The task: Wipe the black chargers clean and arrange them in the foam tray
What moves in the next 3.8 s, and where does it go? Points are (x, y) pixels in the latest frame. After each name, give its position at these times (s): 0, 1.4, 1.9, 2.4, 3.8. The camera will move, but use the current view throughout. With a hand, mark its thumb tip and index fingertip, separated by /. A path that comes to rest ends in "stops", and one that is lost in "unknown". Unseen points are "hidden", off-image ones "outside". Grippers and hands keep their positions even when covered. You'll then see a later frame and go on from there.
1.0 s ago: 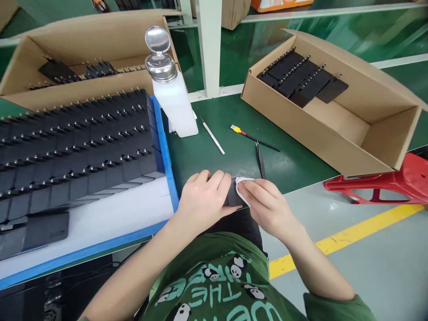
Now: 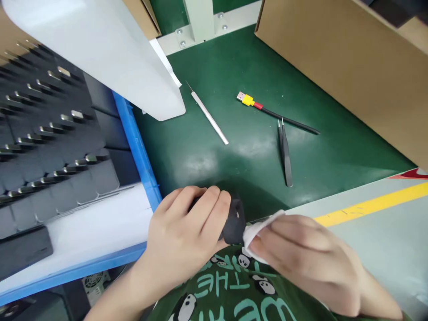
white cleaning wipe: (257, 234) outside (192, 286) (214, 197) (249, 176)
bunch of three black chargers: (226, 219) outside outside outside hidden

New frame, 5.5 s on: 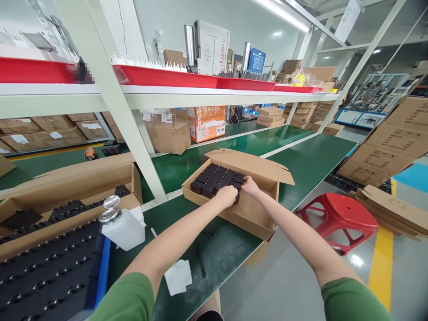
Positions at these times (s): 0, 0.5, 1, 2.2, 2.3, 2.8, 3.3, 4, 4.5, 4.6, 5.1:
white cleaning wipe: (178, 277) (178, 277) (178, 277) (178, 277) (178, 277) (178, 277) (184, 250) outside (188, 302) (176, 310) outside
bunch of three black chargers: hidden hidden outside outside outside (154, 295) (146, 309) (146, 309) (146, 314) (146, 315) (145, 309)
single black charger: hidden hidden outside outside outside (172, 286) (174, 289) stops
left hand: (238, 200)/(236, 194) (245, 198)/(241, 192) outside/(44, 318) outside outside (166, 306)/(152, 285) outside/(111, 294) outside/(131, 286) outside/(132, 284) outside/(135, 286) outside/(134, 286)

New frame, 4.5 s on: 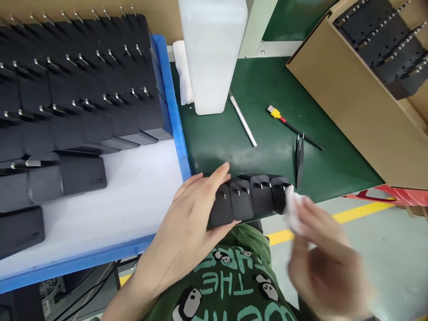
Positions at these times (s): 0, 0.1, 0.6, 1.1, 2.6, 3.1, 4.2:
white cleaning wipe: (294, 210) (268, 205) (226, 216) (361, 213) (344, 227) (310, 220) (246, 187)
bunch of three black chargers: (241, 199) (239, 199) (241, 194) (240, 199) (239, 200) (240, 201) (229, 198)
left hand: (228, 212)/(229, 166) (226, 211)/(233, 169) (222, 209)/(235, 170) (243, 211)/(247, 169) (235, 211)/(241, 168) (245, 224)/(243, 182) (269, 229)/(288, 203)
right hand: (286, 227)/(278, 222) (260, 225)/(250, 223) (237, 239)/(231, 242) (383, 237)/(405, 234) (330, 241)/(362, 244) (335, 217)/(340, 216) (269, 178)/(270, 184)

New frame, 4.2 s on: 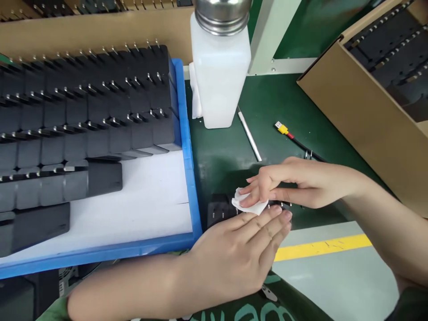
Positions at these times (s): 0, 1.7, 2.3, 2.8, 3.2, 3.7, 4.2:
white cleaning wipe: (249, 201) (293, 193) (299, 210) (217, 259) (323, 256) (326, 240) (220, 262)
bunch of three black chargers: (231, 210) (238, 215) (238, 215) (238, 215) (245, 205) (187, 273) (194, 243)
left hand: (267, 248)/(289, 224) (247, 236)/(258, 188) (237, 250)/(233, 182) (216, 237)/(219, 189) (252, 222)/(248, 191) (99, 302)/(193, 226) (151, 231)/(209, 236)
right hand: (269, 197)/(270, 204) (318, 213)/(328, 189) (304, 246)/(315, 238) (254, 300)/(228, 296) (350, 291)/(363, 304) (393, 314)/outside outside

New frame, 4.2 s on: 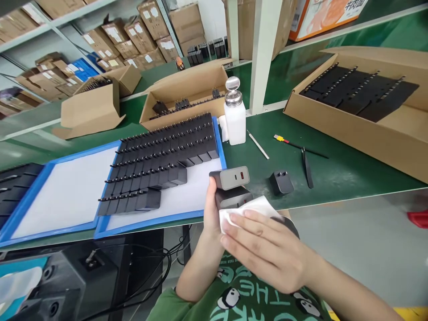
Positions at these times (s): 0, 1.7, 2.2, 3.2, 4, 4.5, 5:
white cleaning wipe: (249, 213) (313, 159) stops
bunch of three black chargers: (232, 192) hidden (271, 195) (348, 180) (427, 89) outside (396, 77)
right hand: (251, 251)/(229, 236) (319, 167)/(313, 147) (322, 183)/(275, 168) (327, 207)/(334, 158) (379, 111)/(375, 103) (361, 88)/(355, 81) (336, 101)/(332, 98)

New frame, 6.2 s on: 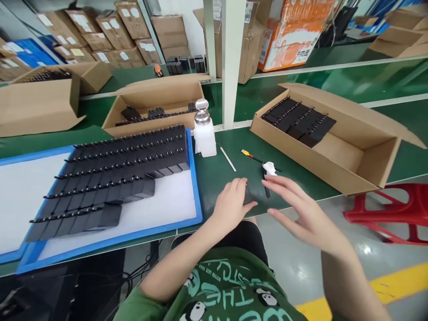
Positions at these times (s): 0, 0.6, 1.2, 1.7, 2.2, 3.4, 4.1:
white cleaning wipe: (269, 169) (271, 174) (227, 199) (220, 193) (231, 183) stops
single black charger: (246, 193) (204, 208) (212, 206) (209, 206) (196, 203) (202, 215) (206, 214)
black tweezers: (265, 183) (265, 183) (265, 183) (265, 183) (265, 183) (255, 233) (255, 237)
left hand: (262, 212)/(247, 184) (179, 198)/(211, 191) (193, 193)/(213, 188) (193, 189)/(211, 189) (183, 185)/(205, 187) (185, 193)/(208, 196) (189, 193)/(210, 197)
right hand: (272, 210)/(263, 185) (272, 172)/(267, 172) (238, 212)/(225, 200) (232, 208)/(218, 200) (256, 184)/(251, 173) (233, 227)/(224, 219) (236, 228)/(224, 224)

